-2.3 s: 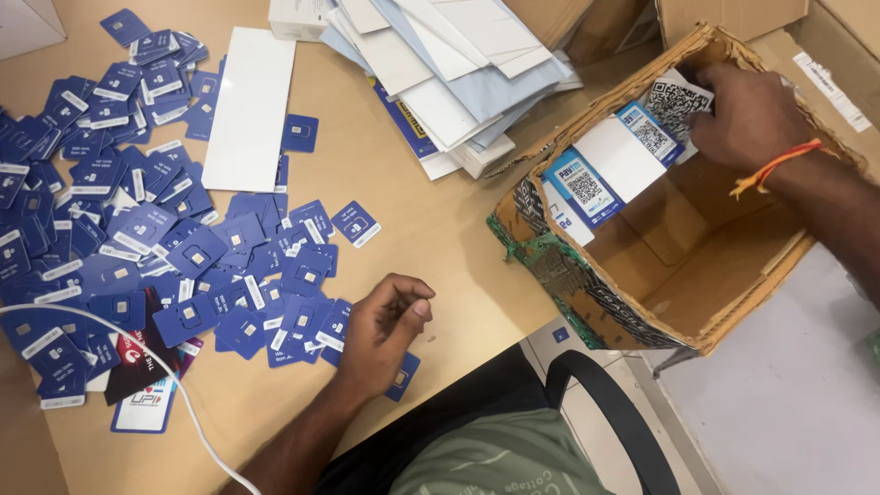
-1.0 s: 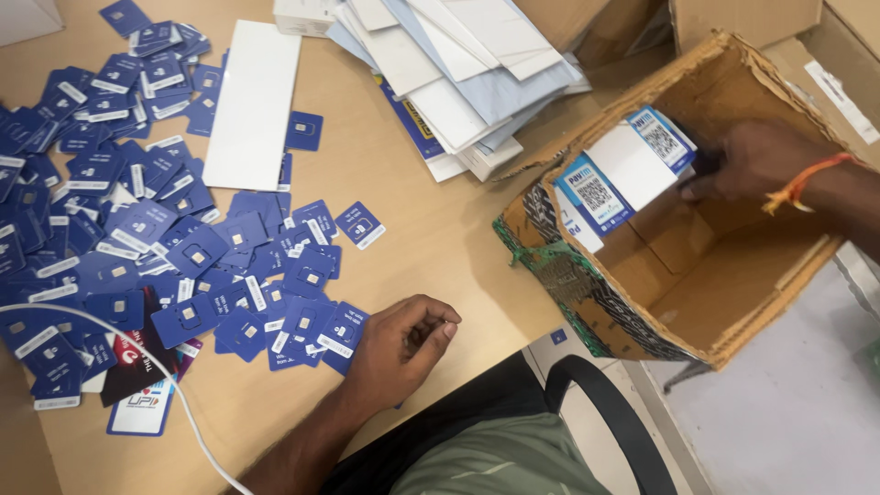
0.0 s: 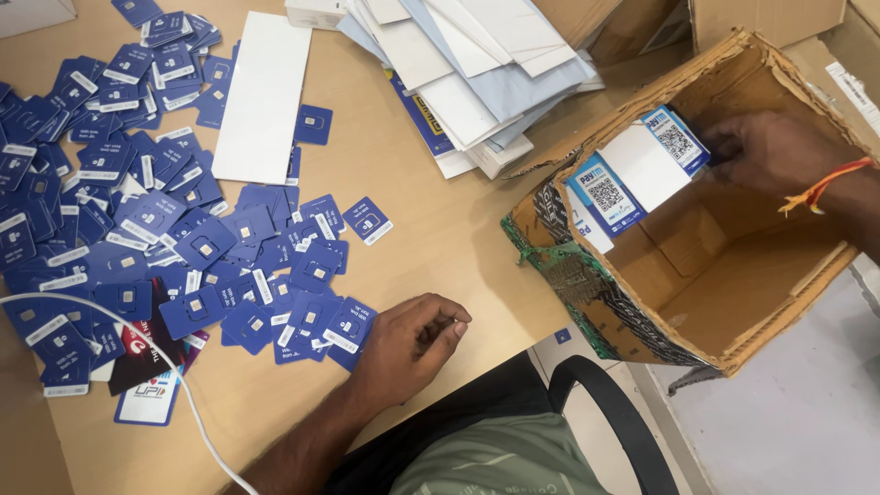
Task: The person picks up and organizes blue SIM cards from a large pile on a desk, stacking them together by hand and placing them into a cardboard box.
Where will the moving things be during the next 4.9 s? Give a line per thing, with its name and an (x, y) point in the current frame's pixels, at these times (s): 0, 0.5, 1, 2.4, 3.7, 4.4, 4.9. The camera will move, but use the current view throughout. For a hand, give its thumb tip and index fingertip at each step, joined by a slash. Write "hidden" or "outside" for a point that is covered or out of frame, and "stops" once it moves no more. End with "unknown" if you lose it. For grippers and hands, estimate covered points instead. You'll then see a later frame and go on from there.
bunch of black and green cards: (143, 345) (143, 345) (143, 345) (143, 345) (216, 304) (312, 220) (397, 287)
blue and white Paytm QR card: (149, 396) (149, 396) (149, 396) hidden (172, 323) (261, 282) (332, 274)
left hand: (459, 327)/(462, 321) (442, 322)/(443, 315) (292, 340)/(254, 294) (135, 386)/(80, 392) (130, 351)/(126, 330) (233, 292)/(236, 261) (310, 271)/(321, 240)
right hand: (715, 175)/(706, 148) (623, 279)/(630, 228) (326, 365)/(304, 286) (177, 294)/(156, 265) (169, 280)/(158, 265) (317, 184)/(300, 175) (419, 259)/(415, 254)

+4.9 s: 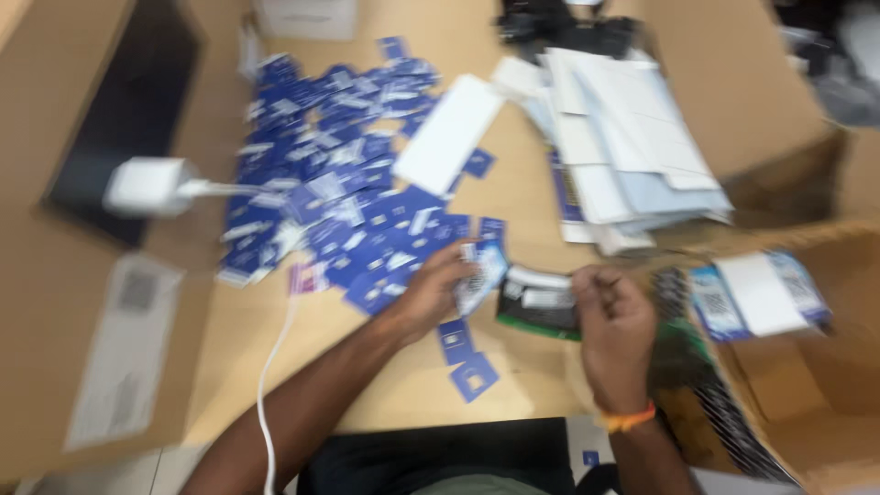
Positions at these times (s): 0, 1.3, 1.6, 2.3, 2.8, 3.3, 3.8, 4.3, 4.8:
bunch of black and green cards: (539, 302) (855, 291) (845, 331) (838, 324) (841, 337) (823, 348) hidden hidden hidden
blue and white Paytm QR card: (480, 276) (509, 294) (513, 300) (515, 305) (517, 306) (519, 309) (643, 298) (835, 294) (707, 338)
blue SIM card with white label: hidden (501, 266) (504, 270) (507, 277) (510, 277) (513, 280) (638, 268) (634, 255) (590, 298)
left hand: (473, 264)/(487, 247) (504, 281)/(512, 273) (506, 285)/(514, 278) (509, 289)/(516, 282) (512, 291)/(518, 286) (516, 293)/(521, 289) (629, 291)/(637, 273) (628, 249)/(636, 256) (584, 289)/(591, 298)
right hand: (576, 284)/(571, 281) (835, 317)/(879, 311) (854, 336)/(852, 310) (852, 348)/(853, 315) (838, 370)/(846, 343) (819, 369)/(808, 334) (786, 326)/(786, 300) (864, 327)/(874, 311) (718, 344)/(738, 342)

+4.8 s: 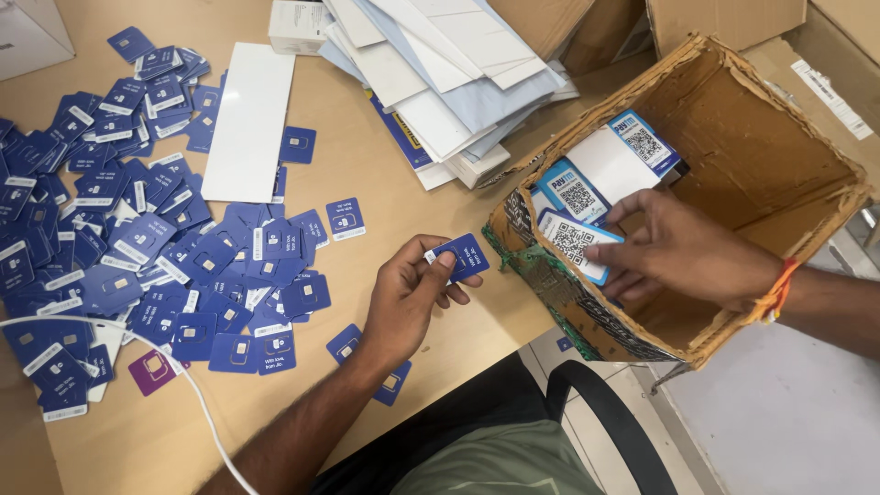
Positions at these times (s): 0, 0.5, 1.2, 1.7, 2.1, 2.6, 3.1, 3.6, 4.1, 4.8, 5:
blue and white Paytm QR card: (579, 246) (578, 228) (561, 226) (561, 226) hidden hidden hidden hidden hidden hidden hidden
blue SIM card with white label: (458, 258) (459, 275) (468, 270) (635, 171) (535, 236) (421, 311) (282, 254) hidden hidden hidden hidden
stack of blue SIM cards: hidden hidden hidden hidden hidden hidden hidden (242, 246) (238, 228) (209, 228) (197, 227)
left hand: (447, 254)/(460, 256) (450, 272)/(462, 272) (462, 270)/(474, 265) (506, 246)/(508, 221) (297, 292)/(287, 270) (368, 347)/(335, 302) (303, 299)/(214, 240) (257, 270)/(207, 222) (244, 264)/(183, 212) (235, 249)/(192, 212) (212, 245)/(177, 220)
right hand: (591, 247)/(610, 227) (597, 229)/(612, 238) (623, 212)/(630, 203) (658, 165)/(648, 150) (567, 296)/(558, 273) (421, 296)/(409, 281) (269, 269)/(249, 249) (255, 261)/(233, 217) (264, 229)/(247, 198) (225, 231)/(190, 198) (229, 229)/(211, 166)

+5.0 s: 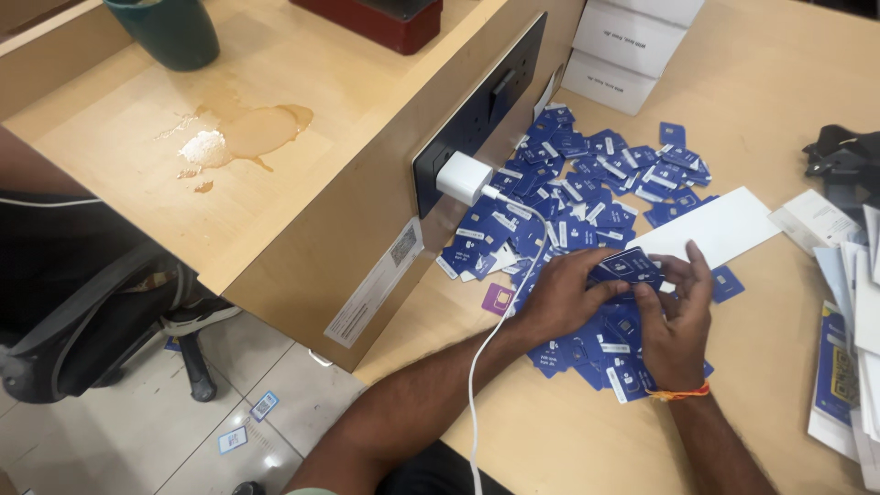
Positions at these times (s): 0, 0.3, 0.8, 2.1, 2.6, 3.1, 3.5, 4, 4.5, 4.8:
stack of blue SIM cards: (627, 269) (621, 266) (622, 284) (590, 294) (600, 303) (598, 297) (594, 300) (583, 299) (584, 302) (581, 311)
left hand: (628, 288)/(622, 256) (629, 291)/(617, 262) (632, 308)/(615, 282) (595, 278)/(620, 287) (594, 290)/(613, 299) (604, 298)/(614, 310) (602, 287)/(610, 298) (584, 237)/(616, 274) (582, 241)/(608, 282) (584, 244)/(610, 283)
right hand: (643, 289)/(679, 251) (641, 288)/(646, 273) (632, 299)/(638, 286) (569, 342)/(610, 253) (574, 320)/(621, 262) (570, 324)/(616, 267) (564, 330)/(613, 270) (560, 341)/(639, 267) (559, 336)/(610, 274) (560, 341)/(596, 275)

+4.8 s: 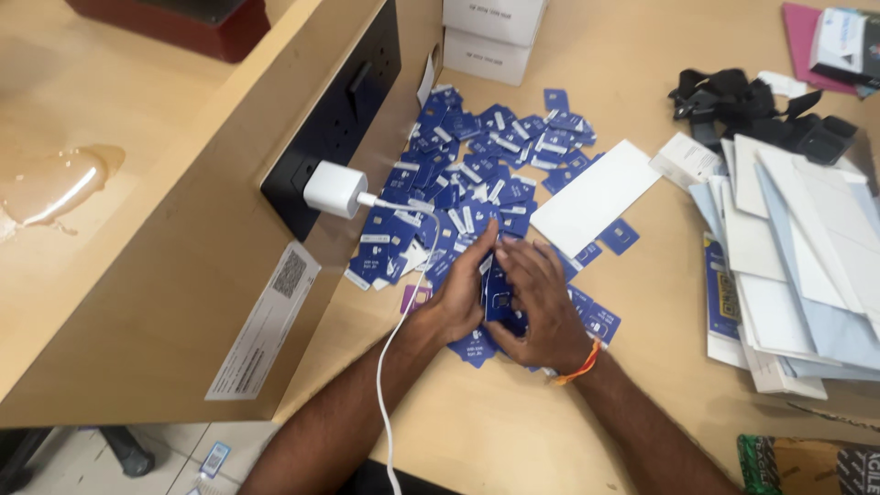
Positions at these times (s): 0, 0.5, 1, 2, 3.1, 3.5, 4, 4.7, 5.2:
stack of blue SIM cards: (498, 290) (498, 286) (509, 276) (508, 265) (486, 262) (494, 265) (494, 290) hidden hidden
left hand: (488, 221)/(521, 255) (500, 228)/(512, 278) (502, 231)/(539, 271) (503, 232)/(526, 243) (478, 231)/(507, 257) (507, 277)/(522, 265) (501, 281)/(480, 243) (465, 296)/(473, 253) (486, 284)/(503, 250)
right hand: (485, 323)/(502, 252) (483, 320)/(509, 248) (494, 303)/(539, 237) (494, 295)/(544, 248) (490, 296)/(533, 234) (491, 299)/(520, 238) (490, 318)/(505, 252) (504, 275)/(508, 257) (503, 284)/(510, 253)

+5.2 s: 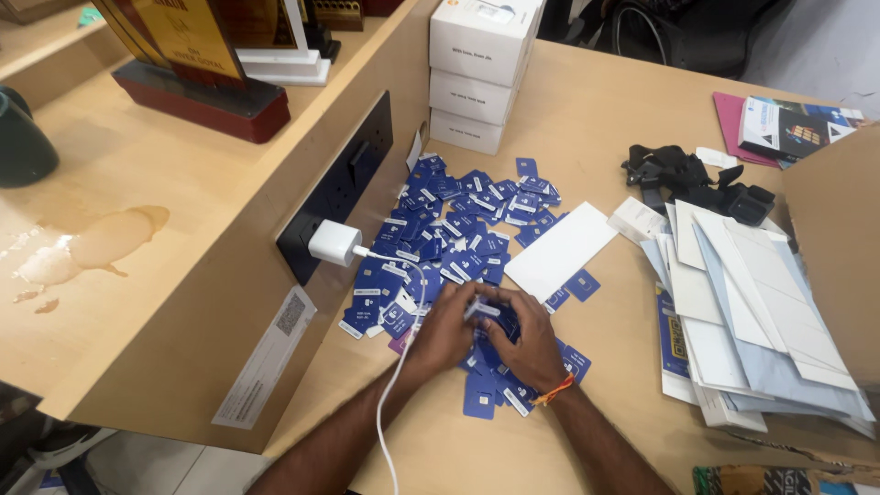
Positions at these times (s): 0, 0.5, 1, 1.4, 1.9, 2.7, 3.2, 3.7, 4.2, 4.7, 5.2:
bunch of blue SIM cards: (485, 312) (474, 298) (467, 302) (458, 286) (479, 296) (474, 295) (473, 289) (478, 295) (477, 292) (454, 277) (463, 311)
blue SIM card: hidden hidden hidden hidden hidden hidden (487, 285) (498, 285) (494, 278) (512, 282) (494, 296)
left hand: (472, 324)/(486, 293) (489, 306)/(485, 282) (481, 299)/(481, 278) (470, 278)/(463, 257) (483, 286)/(487, 271) (474, 277)/(489, 274) (469, 276)/(481, 270) (469, 274)/(482, 267) (482, 286)/(487, 274) (459, 271)/(472, 262) (469, 279)/(493, 284)
right hand: (486, 323)/(492, 295) (492, 321)/(502, 283) (507, 306)/(520, 275) (497, 308)/(521, 269) (503, 303)/(497, 286) (481, 300)/(484, 279) (494, 288)/(492, 277) (503, 283)/(502, 272) (501, 284)/(504, 273) (515, 276)/(517, 264) (497, 285)/(497, 273)

